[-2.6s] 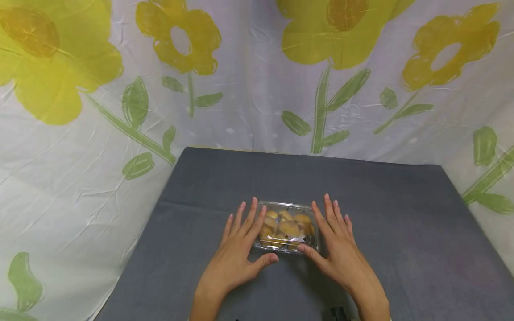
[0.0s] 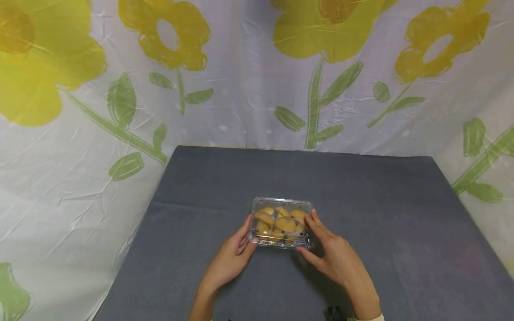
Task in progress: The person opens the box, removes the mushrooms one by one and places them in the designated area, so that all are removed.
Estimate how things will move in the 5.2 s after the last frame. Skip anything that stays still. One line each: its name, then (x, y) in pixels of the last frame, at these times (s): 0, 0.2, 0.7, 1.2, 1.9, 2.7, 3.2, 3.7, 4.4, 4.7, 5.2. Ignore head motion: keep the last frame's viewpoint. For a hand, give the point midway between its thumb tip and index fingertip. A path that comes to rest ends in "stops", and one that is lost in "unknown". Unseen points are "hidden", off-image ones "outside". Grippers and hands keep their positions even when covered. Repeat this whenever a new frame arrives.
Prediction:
right hand: (297, 232) (297, 231) (296, 229) (299, 228) (301, 217) (305, 194) (308, 185) (311, 182) (308, 182) stops

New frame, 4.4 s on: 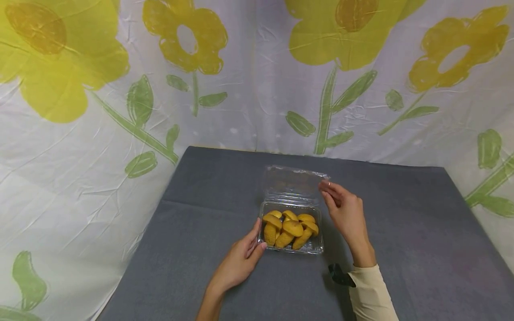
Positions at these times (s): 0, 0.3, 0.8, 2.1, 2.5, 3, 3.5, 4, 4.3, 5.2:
right hand: (317, 187) (316, 188) (314, 190) (313, 193) (313, 193) (312, 194) (312, 195) (313, 195) (316, 195) (311, 219)

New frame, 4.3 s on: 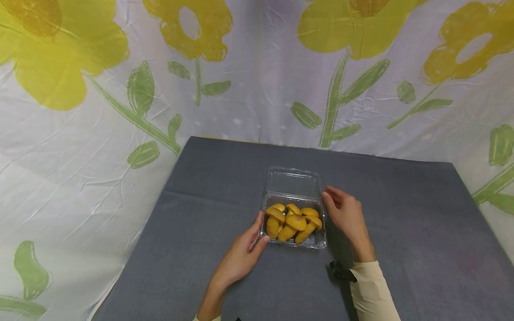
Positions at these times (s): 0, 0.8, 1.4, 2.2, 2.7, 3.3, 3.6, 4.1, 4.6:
yellow mushroom: (309, 228) (309, 228) (308, 228) (312, 228) (321, 224) (343, 214) (347, 208) (344, 201) (337, 202)
right hand: (320, 189) (315, 214) (309, 220) (312, 218) (322, 211) (341, 199) (345, 194) (343, 190) (333, 190)

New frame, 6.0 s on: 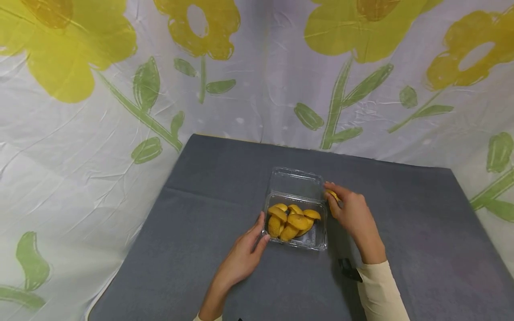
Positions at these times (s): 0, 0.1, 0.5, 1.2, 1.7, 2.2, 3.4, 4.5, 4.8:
yellow mushroom: (294, 227) (294, 227) (294, 227) (292, 227) (292, 226) (293, 225) (310, 219) (332, 216) (340, 214)
right hand: (319, 190) (312, 195) (297, 215) (291, 221) (290, 221) (291, 219) (311, 208) (334, 203) (341, 202)

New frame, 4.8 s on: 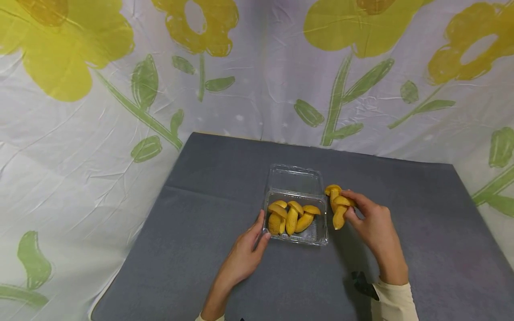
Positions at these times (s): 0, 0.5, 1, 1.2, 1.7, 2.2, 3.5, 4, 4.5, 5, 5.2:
yellow mushroom: (341, 211) (350, 210) (357, 207) (358, 207) (357, 206) (356, 204) (352, 203) (357, 203) stops
right hand: (341, 199) (349, 198) (355, 196) (355, 195) (355, 194) (351, 194) (347, 194) (349, 190) (316, 195) (287, 206) (281, 208)

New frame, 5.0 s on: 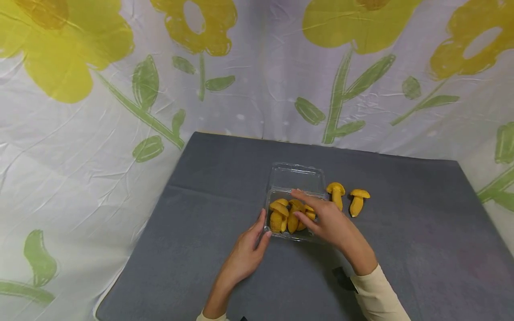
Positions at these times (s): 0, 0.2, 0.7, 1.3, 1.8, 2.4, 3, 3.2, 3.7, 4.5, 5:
yellow mushroom: (276, 218) (276, 218) (276, 218) (276, 217) (276, 217) (278, 217) (298, 205) (306, 202) (319, 199) (354, 194) (372, 194)
right hand: (288, 204) (281, 207) (273, 210) (272, 209) (273, 209) (275, 207) (294, 194) (302, 191) (318, 187) (355, 182) (373, 182)

